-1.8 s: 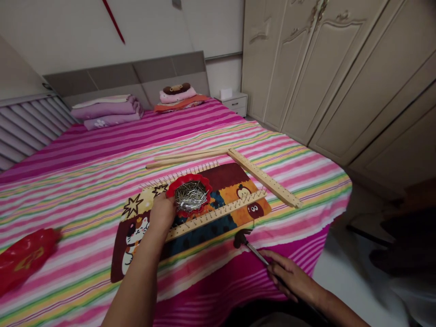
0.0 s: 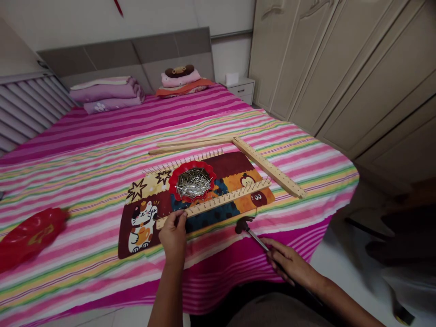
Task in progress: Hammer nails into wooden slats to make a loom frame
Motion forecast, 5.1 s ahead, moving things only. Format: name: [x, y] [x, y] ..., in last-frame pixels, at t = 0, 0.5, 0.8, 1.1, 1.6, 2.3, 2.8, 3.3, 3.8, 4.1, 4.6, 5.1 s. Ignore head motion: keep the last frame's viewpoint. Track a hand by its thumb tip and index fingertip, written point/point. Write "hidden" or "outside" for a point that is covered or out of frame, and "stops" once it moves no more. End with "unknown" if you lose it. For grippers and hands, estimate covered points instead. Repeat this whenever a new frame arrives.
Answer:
claw hammer: [258, 239] [205, 219] [201, 224] [248, 245] [259, 240] [259, 241] [260, 241] [258, 243] [198, 222] [197, 226] [260, 241] [260, 239]
small steel nail: hidden hidden hidden hidden hidden [181, 191] [177, 216] [180, 215] [179, 217] hidden hidden hidden
left hand: [184, 213]/[183, 212] [185, 216]/[185, 214] [183, 217]/[185, 215] [181, 215]/[180, 211] [194, 190]/[196, 188] [182, 191]/[179, 191] [177, 215]/[174, 216] [179, 216]/[179, 216] [179, 219]/[181, 219] [178, 218]/[181, 220] [180, 201]/[182, 200] [188, 192]/[190, 193]
right hand: [267, 249]/[258, 239] [220, 234]/[206, 223] [217, 238]/[203, 230] [261, 257]/[247, 245] [270, 250]/[259, 241] [270, 250]/[260, 241] [270, 251]/[260, 241] [268, 253]/[259, 242] [211, 233]/[195, 222] [212, 239]/[198, 233] [271, 252]/[257, 240] [271, 249]/[257, 236]

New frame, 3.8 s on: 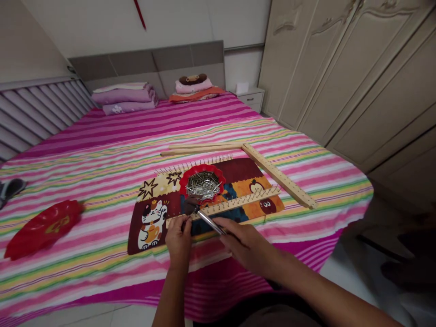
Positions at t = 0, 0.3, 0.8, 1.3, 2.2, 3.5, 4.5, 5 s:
claw hammer: [211, 223] [209, 227] [269, 249] [269, 246] [268, 249] [268, 250] [199, 226] [247, 254]
small steel nail: hidden hidden hidden hidden [176, 233] [181, 217] [184, 221] hidden
left hand: [188, 219]/[190, 220] [187, 219]/[190, 220] [191, 202]/[192, 201] [197, 194]/[199, 196] [177, 226]/[167, 220] [181, 217]/[179, 218] [182, 221]/[185, 222] [182, 221]/[182, 219]
right hand: [223, 235]/[207, 223] [223, 241]/[209, 234] [280, 261]/[266, 247] [280, 258]/[265, 243] [279, 261]/[265, 244] [279, 261]/[265, 247] [209, 237]/[193, 221] [264, 265]/[242, 246]

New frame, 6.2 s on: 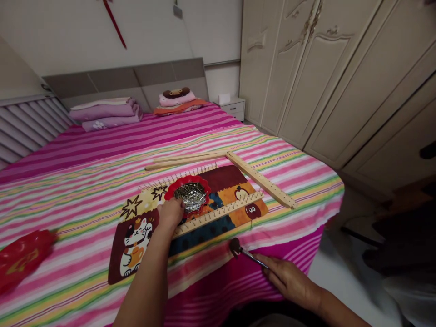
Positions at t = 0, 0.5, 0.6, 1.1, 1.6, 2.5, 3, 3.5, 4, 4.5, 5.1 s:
claw hammer: [252, 257] [252, 257] [252, 257] [253, 259] [252, 259] [174, 247] [221, 267] [253, 257] stops
small steel nail: hidden [170, 201] [167, 208] [158, 238] [163, 236] hidden hidden hidden hidden hidden hidden
small steel nail: hidden hidden hidden hidden hidden hidden hidden hidden hidden [166, 217] [151, 241]
left hand: [181, 207]/[184, 209] [171, 202]/[168, 199] [166, 209]/[165, 203] [158, 239]/[155, 237] [161, 236]/[158, 238] [162, 241]/[164, 242] [162, 242]/[161, 240] [180, 210]/[184, 209] [183, 207]/[184, 210] [166, 213]/[158, 209] [150, 239]/[146, 240]
right hand: [266, 268]/[250, 253] [265, 270]/[249, 253] [265, 270]/[249, 253] [266, 271]/[249, 256] [265, 271]/[249, 256] [188, 257]/[170, 244] [239, 276]/[216, 262] [267, 268]/[250, 252] stops

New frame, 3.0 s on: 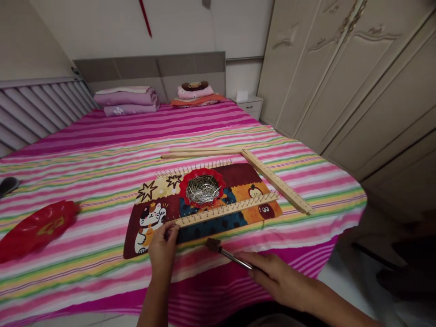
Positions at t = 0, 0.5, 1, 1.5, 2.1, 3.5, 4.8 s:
claw hammer: [235, 259] [264, 256] [264, 255] [264, 257] [263, 258] [185, 235] [263, 255]
small steel nail: hidden hidden hidden [184, 203] [165, 225] [170, 230] hidden
left hand: [176, 227]/[173, 225] [194, 199]/[197, 199] [197, 197]/[198, 200] [185, 199]/[176, 195] [166, 222]/[161, 223] [170, 228]/[170, 227] [195, 191]/[196, 192]
right hand: [253, 270]/[230, 253] [277, 268]/[261, 250] [276, 268]/[261, 250] [276, 269]/[260, 251] [276, 271]/[259, 252] [200, 248]/[183, 234] [277, 268]/[261, 251]

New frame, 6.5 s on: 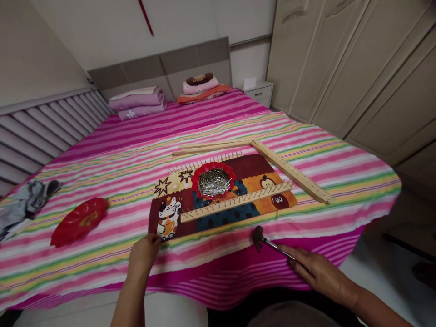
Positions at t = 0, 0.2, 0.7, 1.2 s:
small steel nail: [161, 237] [163, 230] [179, 217] [181, 218]
left hand: [159, 239]/[160, 241] [165, 229]/[163, 230] [180, 216]/[176, 217] [180, 218]/[179, 218]

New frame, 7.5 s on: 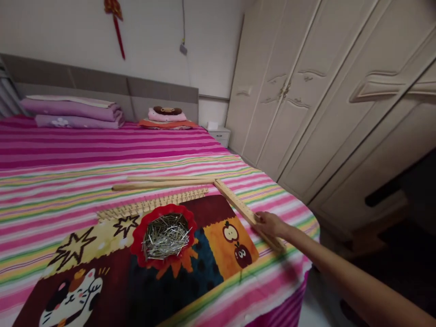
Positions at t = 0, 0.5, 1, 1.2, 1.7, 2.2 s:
wooden slat with drilled holes: [245, 213] [246, 207] [185, 231] [136, 297] [145, 297] [145, 297]
right hand: [253, 220]/[253, 215] [259, 225]/[259, 218] [239, 259]/[232, 250] [206, 286]/[196, 282] outside outside

